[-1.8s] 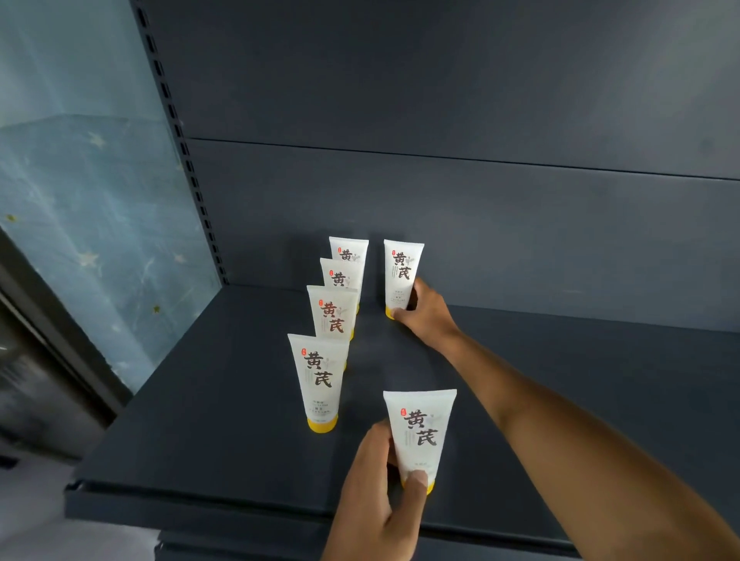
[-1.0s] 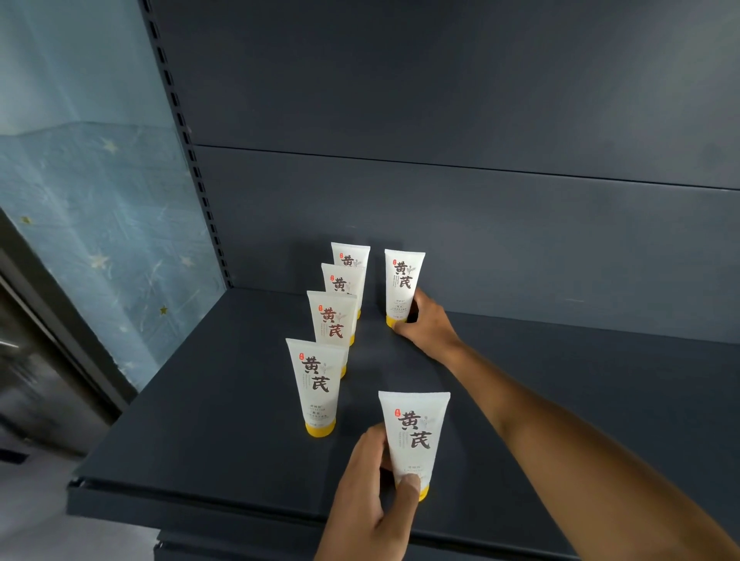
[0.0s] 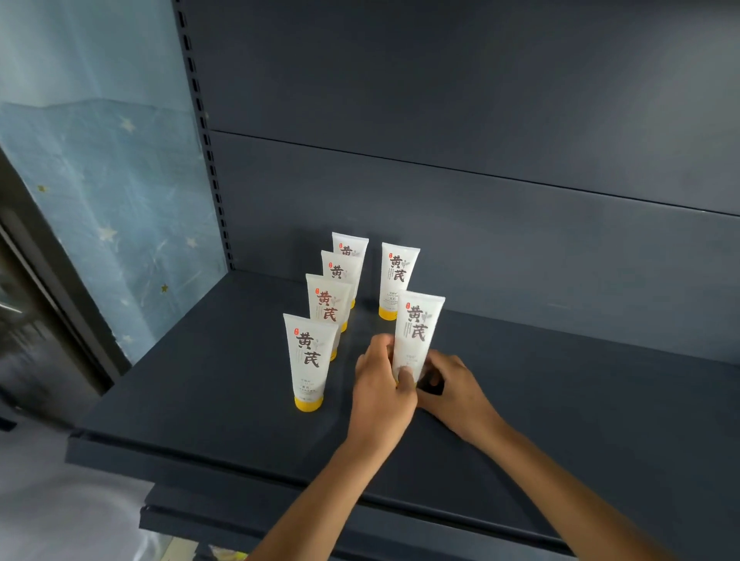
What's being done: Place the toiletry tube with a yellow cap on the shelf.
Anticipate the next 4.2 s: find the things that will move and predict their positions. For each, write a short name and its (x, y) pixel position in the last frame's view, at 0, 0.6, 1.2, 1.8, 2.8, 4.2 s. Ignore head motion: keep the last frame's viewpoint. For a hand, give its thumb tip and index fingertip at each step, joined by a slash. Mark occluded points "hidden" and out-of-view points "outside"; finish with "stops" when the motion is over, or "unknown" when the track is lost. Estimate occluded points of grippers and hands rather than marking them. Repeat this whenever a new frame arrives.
white tube with yellow cap: (414, 334) (397, 308) (393, 301) (393, 299) stops
left hand: (403, 369)/(403, 343) (393, 353)/(386, 321) (391, 347)/(384, 319) (391, 346)/(384, 317) (440, 435)/(428, 395) outside
right hand: (403, 388)/(402, 366) (380, 342)/(393, 335) (377, 336)/(391, 327) (378, 333)/(394, 320) (446, 442)/(460, 408) outside

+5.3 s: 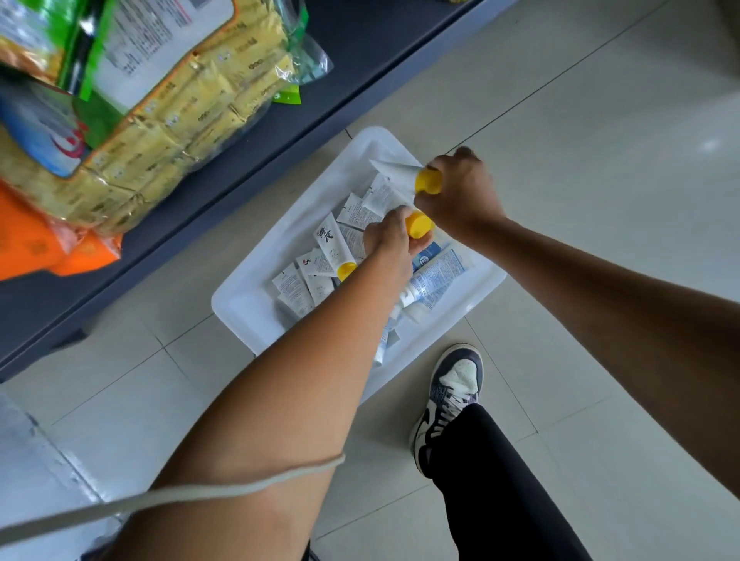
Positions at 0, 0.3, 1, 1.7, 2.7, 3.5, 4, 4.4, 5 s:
white tube with yellow cap: (406, 176) (442, 165) hidden hidden hidden hidden hidden hidden hidden
left hand: (413, 215)/(415, 223) (423, 235)/(399, 231) unknown
right hand: (426, 196)/(431, 182) (462, 242)/(465, 219) unknown

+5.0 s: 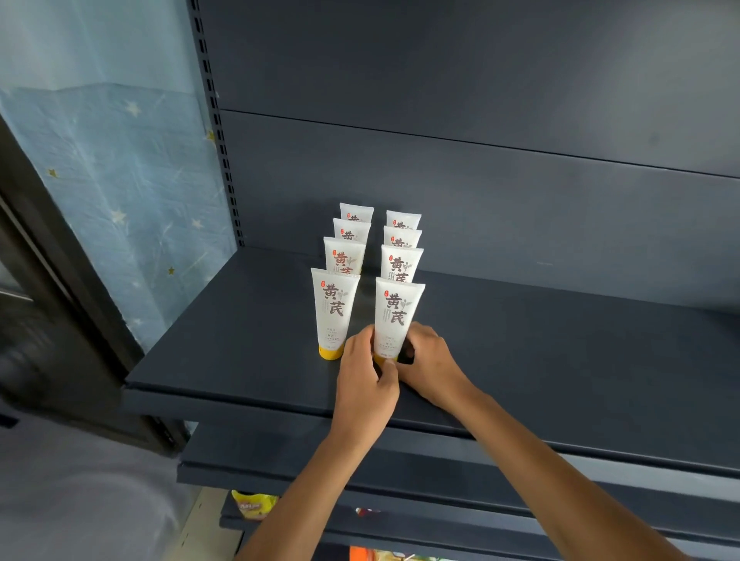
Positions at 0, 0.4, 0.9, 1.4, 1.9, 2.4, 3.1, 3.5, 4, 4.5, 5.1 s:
left hand: (388, 360)/(386, 325) (387, 359)/(384, 327) (389, 359)/(382, 327) (392, 389)/(375, 354) outside outside outside outside outside outside outside
right hand: (380, 358)/(386, 343) (377, 357)/(386, 337) (377, 356)/(385, 339) (403, 380)/(421, 343) outside outside outside outside outside outside outside

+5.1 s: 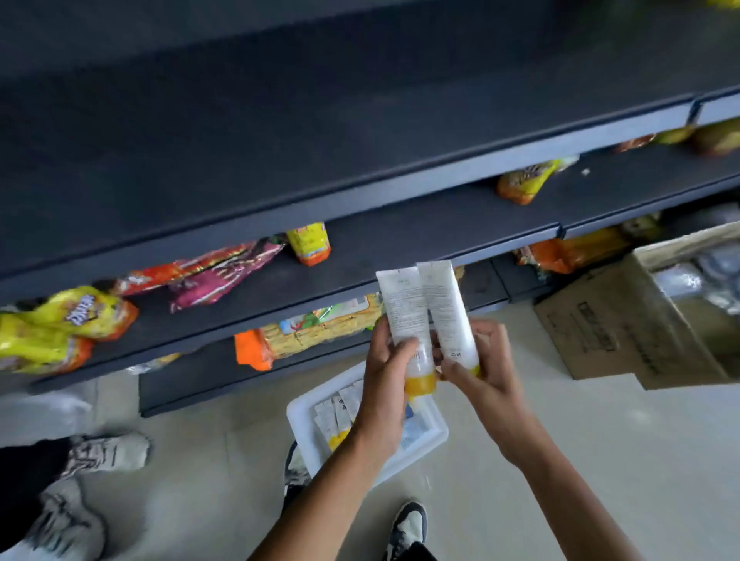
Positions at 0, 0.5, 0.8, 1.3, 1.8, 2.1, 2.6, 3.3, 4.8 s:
white tube with yellow cap: (450, 317) hidden hidden hidden outside outside outside outside hidden
white tube with yellow cap: (408, 329) hidden hidden hidden hidden outside outside outside outside

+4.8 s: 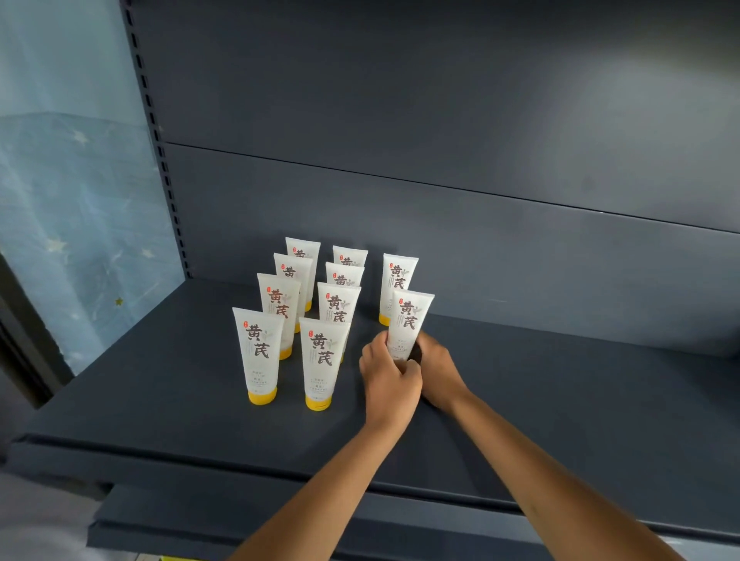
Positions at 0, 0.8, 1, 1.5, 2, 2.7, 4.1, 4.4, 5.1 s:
white tube with yellow cap: (406, 324) (397, 310) (396, 311) (395, 308) (396, 308) (395, 309) hidden hidden hidden
left hand: (407, 364)/(394, 334) (402, 350)/(384, 319) (403, 349)/(385, 319) (404, 345)/(381, 317) (402, 346)/(373, 320) (399, 353)/(386, 329) outside outside unknown
right hand: (392, 355)/(391, 338) (382, 340)/(389, 331) (384, 341)/(391, 330) (382, 341)/(388, 327) (378, 342)/(391, 329) (386, 339)/(395, 336) outside outside outside

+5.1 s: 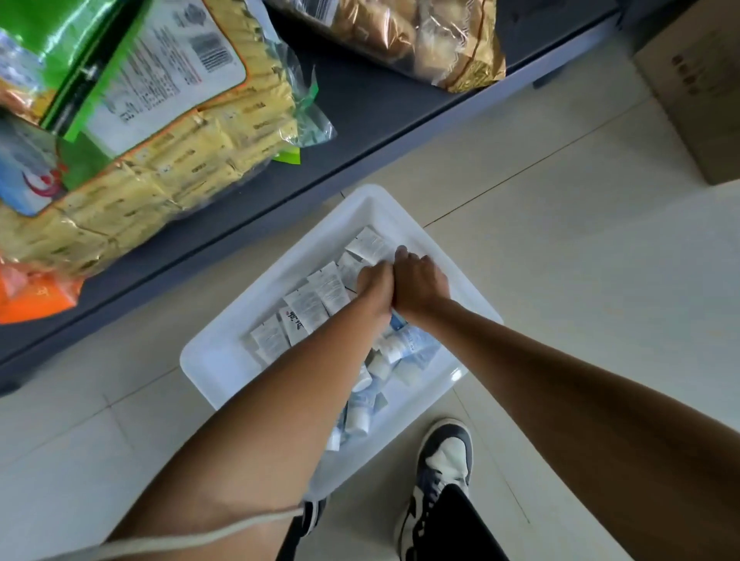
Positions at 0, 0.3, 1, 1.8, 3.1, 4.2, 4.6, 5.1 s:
white tube with yellow cap: (375, 249) (373, 250) (373, 272) (418, 196) hidden hidden hidden hidden
white tube with yellow cap: (353, 271) (350, 269) (348, 275) (369, 220) hidden hidden hidden hidden
right hand: (399, 282)/(404, 255) (397, 274)/(399, 264) (385, 287)/(388, 280) (408, 263)/(448, 204) unknown

